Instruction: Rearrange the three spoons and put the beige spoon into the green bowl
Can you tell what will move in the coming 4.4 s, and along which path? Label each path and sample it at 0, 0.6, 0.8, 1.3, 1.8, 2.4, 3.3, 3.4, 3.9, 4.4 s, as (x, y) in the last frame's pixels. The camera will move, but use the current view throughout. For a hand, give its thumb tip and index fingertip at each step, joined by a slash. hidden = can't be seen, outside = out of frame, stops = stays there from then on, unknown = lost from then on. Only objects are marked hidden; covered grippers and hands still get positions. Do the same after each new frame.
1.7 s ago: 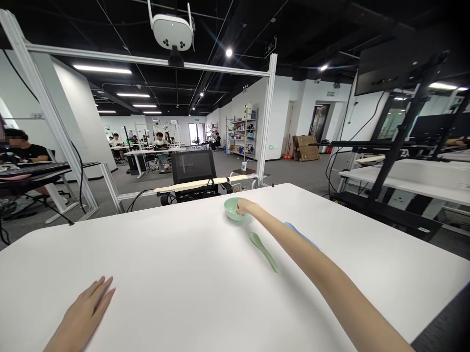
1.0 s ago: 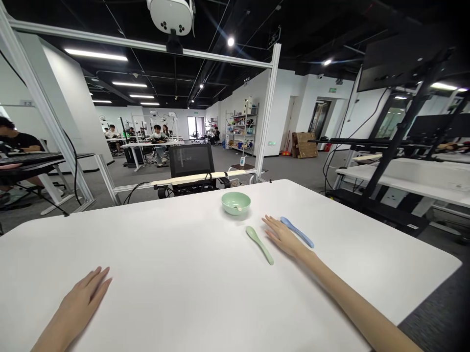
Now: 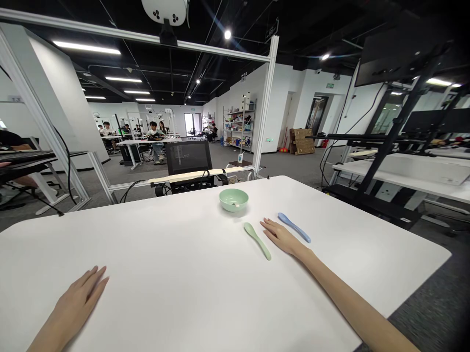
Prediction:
beige spoon: (235, 203) (235, 203) (235, 203) (234, 196) (262, 227) (258, 230) (253, 233) stops
green spoon: (257, 241) (257, 241) (257, 241) (257, 241) (257, 241) (239, 241) (220, 250) stops
left hand: (102, 281)/(103, 270) (102, 281)/(103, 270) (103, 280)/(103, 270) (103, 280)/(105, 269) (226, 254)/(230, 242) (257, 264)/(251, 244) (235, 271)/(228, 247) (235, 270)/(227, 247) (233, 270)/(226, 247) (231, 269)/(227, 246)
right hand: (264, 230)/(259, 223) (258, 212)/(253, 209) (240, 198)/(239, 196) (235, 194)/(235, 196) (267, 232)/(264, 231) (264, 237)/(261, 238) (259, 240)/(258, 240) stops

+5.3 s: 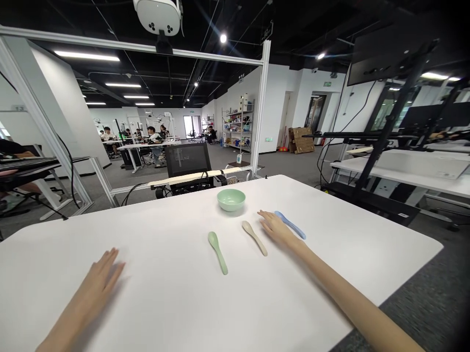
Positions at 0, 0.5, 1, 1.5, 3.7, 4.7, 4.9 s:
beige spoon: (255, 237) (255, 237) (255, 237) (254, 232) (236, 203) (232, 202) (233, 196)
left hand: (119, 267)/(121, 249) (103, 280)/(107, 270) (102, 281)/(107, 270) (105, 283)/(104, 271) stops
right hand: (263, 222)/(257, 215) (261, 226)/(256, 223) (262, 226)/(257, 223) (257, 237)/(256, 234) (264, 229)/(259, 225) (233, 202)/(234, 202) (235, 195)/(235, 195)

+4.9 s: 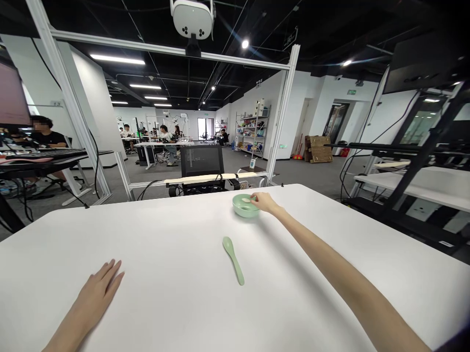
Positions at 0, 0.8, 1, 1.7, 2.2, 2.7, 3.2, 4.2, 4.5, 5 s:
beige spoon: (249, 200) (272, 241) (272, 241) (276, 248) stops
green spoon: (234, 259) (234, 259) (234, 259) (234, 259) (234, 259) (235, 254) (304, 228) (310, 232) stops
blue spoon: (313, 239) (313, 239) (313, 239) (304, 231) (228, 249) (218, 262) (232, 259) stops
left hand: (118, 276)/(120, 263) (118, 275)/(120, 263) (118, 275)/(119, 263) (149, 260)/(150, 253) (236, 246)/(236, 266) (226, 246)/(218, 268) (240, 243)/(232, 265) (228, 249)/(229, 261) stops
right hand: (252, 200)/(250, 200) (276, 244)/(275, 241) (277, 245)/(274, 241) (308, 236)/(308, 238) (226, 260)/(233, 264) (234, 263)/(228, 248) (304, 234)/(299, 225) (316, 239)/(311, 235) stops

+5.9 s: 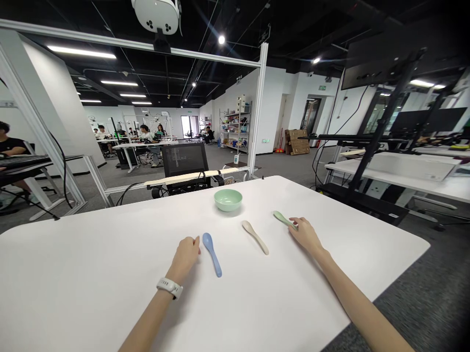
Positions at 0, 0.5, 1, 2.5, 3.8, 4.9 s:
beige spoon: (256, 237) (256, 237) (256, 237) (251, 232) (230, 203) (230, 203)
left hand: (198, 236)/(199, 253) (117, 256)/(117, 254) (108, 279)/(112, 265) stops
right hand: (291, 225)/(289, 220) (268, 218)/(263, 210) (260, 224)/(254, 221) (253, 237)/(255, 235) (243, 198)/(241, 196) (255, 209)/(250, 205)

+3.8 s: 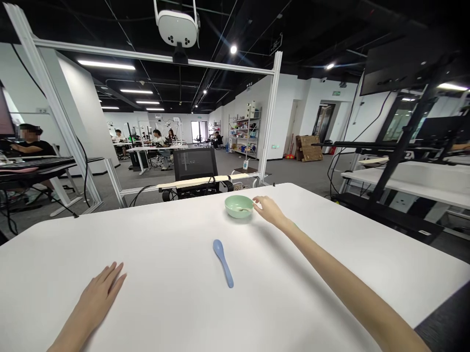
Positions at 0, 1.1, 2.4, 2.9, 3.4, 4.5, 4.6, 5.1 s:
beige spoon: (241, 208) (241, 208) (278, 233) (274, 237) (274, 237) (274, 237) (273, 232) (286, 230)
green spoon: (304, 235) (304, 235) hidden (296, 222) (260, 243) (264, 248) stops
right hand: (254, 205)/(252, 202) (267, 217)/(261, 213) (287, 234)/(284, 227) (297, 227)/(298, 231) (262, 246)/(265, 247) (271, 236)/(275, 232) (280, 233)/(284, 229) (291, 231)/(296, 239)

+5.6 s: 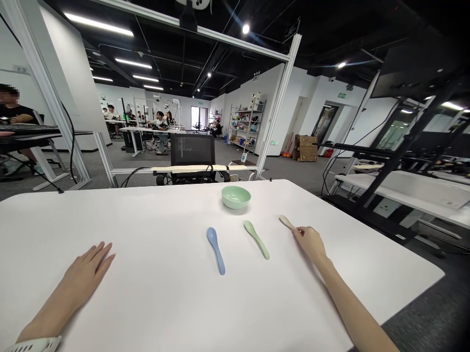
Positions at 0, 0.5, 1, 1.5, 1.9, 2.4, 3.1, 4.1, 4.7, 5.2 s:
beige spoon: (289, 225) (290, 225) (294, 229) (294, 229) (289, 220) (283, 210) (239, 199) stops
right hand: (290, 225)/(293, 233) (292, 225)/(295, 229) (261, 226)/(257, 219) (260, 227)/(256, 221) (273, 223)/(269, 217) (286, 214)/(283, 215) (237, 200)/(239, 201) (264, 227)/(259, 223) (265, 207)/(259, 204) (239, 200)/(238, 199)

